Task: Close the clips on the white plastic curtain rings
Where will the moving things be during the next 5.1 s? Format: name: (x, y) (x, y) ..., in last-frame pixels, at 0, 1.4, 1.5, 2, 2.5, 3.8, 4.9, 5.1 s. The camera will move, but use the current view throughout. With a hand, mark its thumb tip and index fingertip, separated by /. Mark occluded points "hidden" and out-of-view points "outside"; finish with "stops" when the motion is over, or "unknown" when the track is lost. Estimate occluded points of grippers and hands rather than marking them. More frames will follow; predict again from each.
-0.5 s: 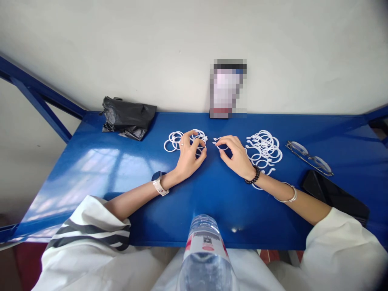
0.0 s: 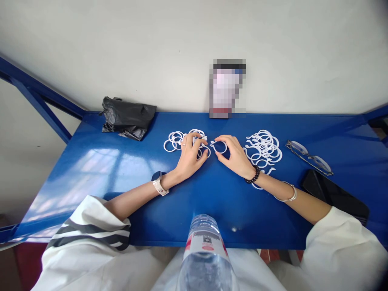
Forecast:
white plastic curtain ring: (219, 147) (215, 155) (216, 155) (216, 150) (216, 154) (212, 157) (203, 146) hidden
pile of white curtain rings: (264, 147) (264, 147) (264, 147) (264, 147) (264, 147) (264, 147) (264, 145) (256, 142)
left hand: (205, 149)/(206, 145) (209, 149)/(207, 153) (210, 150)/(208, 152) (218, 162)/(214, 146) (217, 160)/(216, 147) (216, 162)/(208, 156) (203, 150)/(207, 141) (203, 150)/(207, 142)
right hand: (218, 150)/(215, 142) (209, 160)/(208, 150) (210, 158)/(208, 150) (212, 157)/(213, 146) (217, 152)/(217, 147) (218, 149)/(221, 155) (221, 146)/(224, 133) (217, 150)/(215, 139)

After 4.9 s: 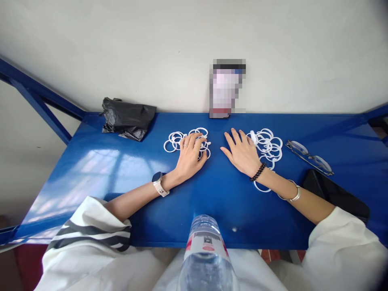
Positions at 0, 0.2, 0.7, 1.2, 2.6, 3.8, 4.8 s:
white plastic curtain ring: hidden hidden (219, 135) (219, 135) (216, 149) (217, 150) (213, 159)
pile of white curtain rings: (264, 145) (256, 142) (242, 139) (246, 136) stops
left hand: (203, 150)/(207, 141) (203, 150)/(207, 142) (204, 151)/(208, 143) (206, 153)/(212, 147) (212, 155)/(215, 156) (213, 157)/(215, 156) (211, 155)/(211, 158)
right hand: (221, 147)/(224, 133) (217, 150)/(215, 139) (219, 154)/(208, 151) (219, 151)/(213, 143) (226, 146)/(220, 145) (222, 146)/(223, 147) (220, 153)/(217, 154)

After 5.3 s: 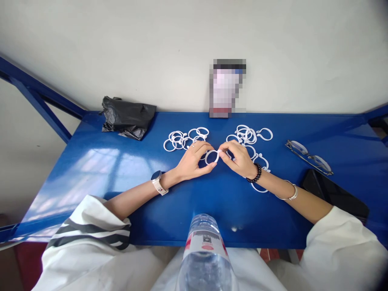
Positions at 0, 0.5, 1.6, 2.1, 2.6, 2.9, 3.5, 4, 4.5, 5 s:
white plastic curtain ring: (212, 158) (213, 156) (213, 159) (211, 160) (207, 157) (205, 151) (208, 145) (208, 145) hidden hidden
white plastic curtain ring: (233, 141) (233, 141) (233, 141) (233, 141) (233, 141) (231, 141) (220, 150) (218, 152) (216, 150) (216, 149)
left hand: (216, 162)/(215, 153) (217, 162)/(216, 152) (217, 164)/(216, 155) (218, 165)/(216, 154) (213, 156)/(213, 158) (209, 150)/(209, 152) (205, 147)/(207, 145) (212, 154)/(214, 152) stops
right hand: (220, 152)/(219, 154) (220, 151)/(217, 152) (220, 152)/(220, 157) (220, 153)/(222, 158) (219, 151)/(217, 154) (224, 146)/(218, 143) (221, 151)/(211, 149) (219, 155)/(212, 152) (221, 146)/(216, 142) (223, 144)/(216, 143)

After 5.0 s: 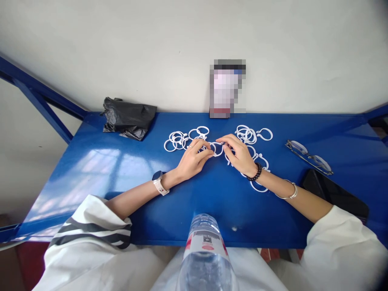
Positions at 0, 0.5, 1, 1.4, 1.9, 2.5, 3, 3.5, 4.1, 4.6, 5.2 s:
white plastic curtain ring: (216, 149) (216, 149) (216, 147) (212, 146) (211, 147) (210, 148) (210, 150) (211, 152) stops
left hand: (211, 153)/(214, 155) (211, 153)/(214, 155) (211, 151)/(212, 151) (205, 144)/(205, 146) (213, 153)/(210, 138) (214, 154)/(211, 142) (215, 156)/(211, 146) (216, 158)/(216, 147) (217, 160)/(215, 149) stops
right hand: (223, 144)/(216, 143) (223, 145)/(217, 143) (223, 143)/(218, 141) (219, 147)/(218, 142) (219, 147)/(218, 145) (221, 147)/(217, 145) (220, 147)/(218, 151) (220, 149)/(219, 155) stops

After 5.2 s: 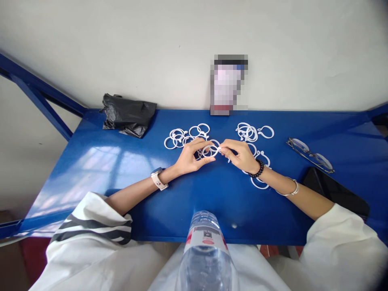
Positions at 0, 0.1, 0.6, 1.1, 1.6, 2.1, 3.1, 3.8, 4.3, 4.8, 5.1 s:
white plastic curtain ring: hidden hidden hidden hidden hidden (233, 129) (230, 141) (233, 133) (233, 139) (236, 136) (232, 137)
left hand: (217, 159)/(215, 147) (217, 160)/(215, 147) (217, 161)/(216, 148) (218, 161)/(216, 149) (213, 150)/(211, 137) (207, 149)/(210, 137) (207, 148)/(207, 152) stops
right hand: (220, 148)/(219, 155) (220, 148)/(219, 155) (220, 149)/(220, 155) (220, 150)/(220, 156) (225, 139)/(221, 136) (221, 144)/(217, 138) (225, 141)/(221, 138) (240, 134)/(232, 135) (243, 135)/(237, 132) (248, 135)/(239, 133) (245, 135)/(237, 135)

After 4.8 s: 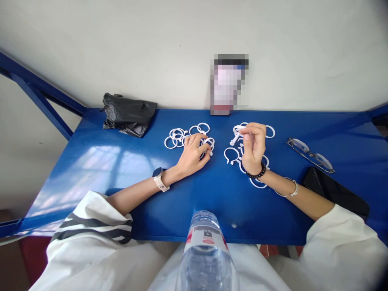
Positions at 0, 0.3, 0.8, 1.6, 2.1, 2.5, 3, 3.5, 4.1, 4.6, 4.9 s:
white plastic curtain ring: (237, 136) (233, 137) (232, 138) (224, 156) (223, 156) (222, 155) (220, 156) (213, 162) (233, 137) (224, 134) (224, 134)
white plastic curtain ring: (232, 144) (232, 144) (231, 147) (226, 165) (224, 166) (213, 159) (213, 156) (210, 151) (210, 151) (210, 151) (211, 155)
left hand: (208, 149)/(209, 152) (208, 150)/(209, 152) (208, 150)/(212, 147) (218, 163)/(219, 159) (218, 162)/(215, 161) (210, 148)/(208, 150) (204, 144)/(201, 150) (200, 143)/(198, 149) (201, 143)/(198, 150) (202, 143)/(199, 149) (205, 144)/(205, 152)
right hand: (248, 135)/(240, 133) (245, 135)/(238, 135) (241, 137)/(236, 135) (228, 151)/(221, 152) (226, 151)/(219, 150) (226, 151)/(215, 151) (222, 154)/(216, 155) (217, 159)/(211, 161) (240, 133)/(233, 136) (215, 155)/(211, 151) (216, 155)/(213, 155)

